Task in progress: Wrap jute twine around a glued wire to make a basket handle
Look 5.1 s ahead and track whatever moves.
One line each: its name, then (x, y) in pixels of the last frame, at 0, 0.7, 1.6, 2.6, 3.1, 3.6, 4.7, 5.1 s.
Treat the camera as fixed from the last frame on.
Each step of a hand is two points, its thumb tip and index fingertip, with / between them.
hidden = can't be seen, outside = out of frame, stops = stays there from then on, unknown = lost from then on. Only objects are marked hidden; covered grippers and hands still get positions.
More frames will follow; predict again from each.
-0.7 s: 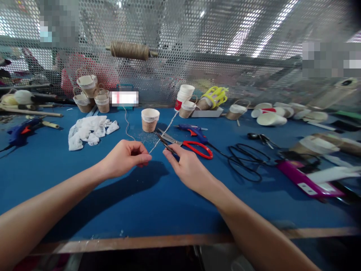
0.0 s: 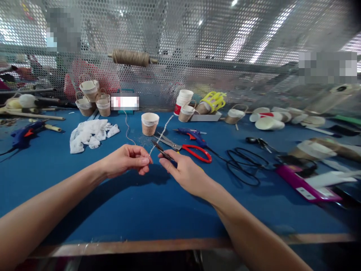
thin silver wire: (159, 139) (163, 149) (154, 164) (149, 167) (143, 156) (127, 144) (137, 149) (138, 153)
blue-handled pliers: (168, 157) (159, 183) (159, 183) (159, 183) (159, 183) (157, 176) (158, 160) (156, 162)
left hand: (150, 158)/(149, 161) (152, 169)/(150, 171) (154, 166)/(155, 167) (148, 164)/(145, 169) (143, 157)/(141, 163) (128, 142)/(129, 149) (137, 148)/(141, 157) (140, 151)/(142, 161)
right hand: (160, 158)/(160, 160) (154, 158)/(153, 152) (142, 183)/(144, 190) (156, 164)/(156, 170) (160, 159)/(159, 148) (159, 182)/(159, 165) (159, 168)/(152, 148) (161, 170)/(150, 154)

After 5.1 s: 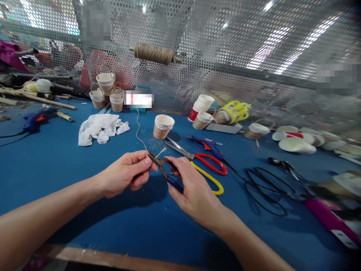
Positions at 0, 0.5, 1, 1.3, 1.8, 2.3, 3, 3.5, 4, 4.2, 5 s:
thin silver wire: (152, 160) (151, 158) (151, 158) (150, 153) (150, 155) (150, 156) (149, 157) (146, 148) (154, 167) (158, 172) (162, 187)
blue-handled pliers: (170, 173) (171, 173) (172, 175) (172, 168) (170, 171) (170, 173) (170, 175) (171, 169) (169, 188) stops
left hand: (154, 158)/(155, 170) (154, 158)/(154, 169) (153, 158)/(153, 171) (151, 154)/(154, 162) (151, 156)/(153, 165) (151, 158)/(150, 167) (151, 158)/(149, 169) (147, 150)/(148, 155) (153, 168)/(154, 173) (154, 174)/(155, 178) (159, 186)/(156, 197)
right hand: (173, 182)/(163, 161) (173, 182)/(165, 162) (172, 182)/(163, 164) (170, 177)/(166, 155) (168, 180)/(163, 161) (168, 180)/(162, 164) (168, 179)/(161, 164) (164, 176)/(162, 158) (169, 164)/(164, 178) (164, 171)/(166, 186) (166, 183)/(166, 200)

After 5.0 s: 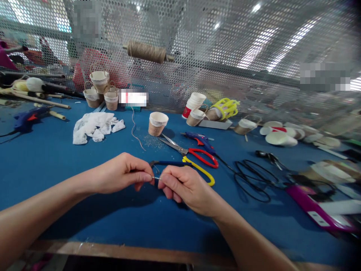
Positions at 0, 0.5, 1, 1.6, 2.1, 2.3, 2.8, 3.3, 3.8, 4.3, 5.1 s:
thin silver wire: (156, 178) (143, 171) (157, 179) (141, 142) (140, 134) (141, 137) (148, 142) (146, 142) (146, 143) (145, 144) (144, 149)
blue-handled pliers: (164, 176) (164, 176) (164, 176) (160, 174) (176, 160) (168, 160) (161, 166) stops
left hand: (153, 178)/(151, 188) (149, 147)/(145, 154) (142, 157)/(152, 163) (141, 150)/(141, 153) (139, 142)/(141, 147) (140, 143)/(143, 150) (145, 148)/(146, 154) (144, 147)/(144, 153) (144, 149)/(143, 155) (146, 150)/(138, 158) (147, 155)/(145, 155)
right hand: (160, 175)/(161, 190) (146, 182)/(142, 186) (157, 179)/(155, 191) (160, 186)/(169, 180) (168, 156)/(169, 152) (172, 154)/(160, 164) (154, 172)/(150, 160) (155, 171)/(153, 159) (155, 171)/(152, 163) (156, 172)/(153, 159) (157, 171)/(153, 164)

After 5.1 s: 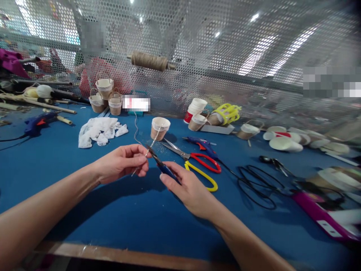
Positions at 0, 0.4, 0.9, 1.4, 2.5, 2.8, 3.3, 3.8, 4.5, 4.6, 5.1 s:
thin silver wire: (147, 153) (151, 148) (140, 165) (142, 158) (137, 155) (136, 153) (134, 152) (128, 154) stops
blue-handled pliers: (164, 168) (173, 161) (166, 169) (167, 169) (167, 166) (167, 166) (165, 167) stops
left hand: (149, 159)/(147, 159) (147, 154)/(143, 159) (149, 157)/(151, 164) (150, 153)/(150, 161) (146, 151)/(143, 155) (144, 151)/(142, 154) (143, 150)/(144, 155) (141, 151)/(143, 152) stops
right hand: (160, 175)/(156, 168) (167, 166)/(167, 156) (161, 176)/(158, 164) (161, 177)/(159, 163) (162, 175)/(163, 156) (161, 175)/(162, 160) (160, 177)/(161, 160) (158, 177)/(158, 164) stops

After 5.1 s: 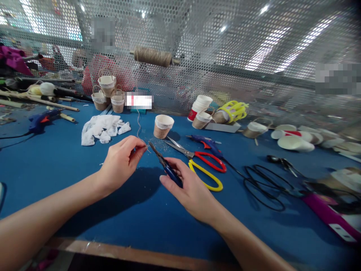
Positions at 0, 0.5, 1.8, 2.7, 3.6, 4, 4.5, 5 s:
thin silver wire: (133, 152) (132, 152) (135, 151) (137, 157) (137, 154) (126, 177) (136, 156) (139, 157)
blue-handled pliers: (168, 167) (168, 167) (169, 167) (171, 167) (169, 167) (175, 170) (170, 168) (173, 167)
left hand: (144, 148)/(145, 149) (144, 148)/(144, 149) (145, 149)/(145, 154) (149, 147)/(146, 153) (147, 151)/(146, 157) (154, 162)/(146, 166) (148, 151)/(147, 158) (153, 155)/(148, 163)
right hand: (161, 176)/(162, 161) (161, 175)/(162, 161) (163, 176)/(164, 160) (165, 175)/(165, 158) (162, 174)/(162, 162) (172, 177)/(167, 159) (162, 174)/(164, 161) (166, 177)/(167, 160)

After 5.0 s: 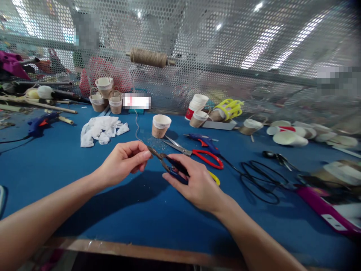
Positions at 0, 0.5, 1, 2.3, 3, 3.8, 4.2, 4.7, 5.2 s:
thin silver wire: (137, 157) (136, 162) (137, 154) (136, 162) (130, 172) (135, 165) (139, 160) (141, 161) (141, 157)
left hand: (151, 154)/(146, 161) (150, 152)/(150, 160) (147, 151)/(147, 154) (153, 155)/(148, 161) (152, 156)/(149, 163) (151, 151)/(149, 159) (149, 148)/(149, 159) (151, 150)/(151, 160) (149, 149)/(147, 157)

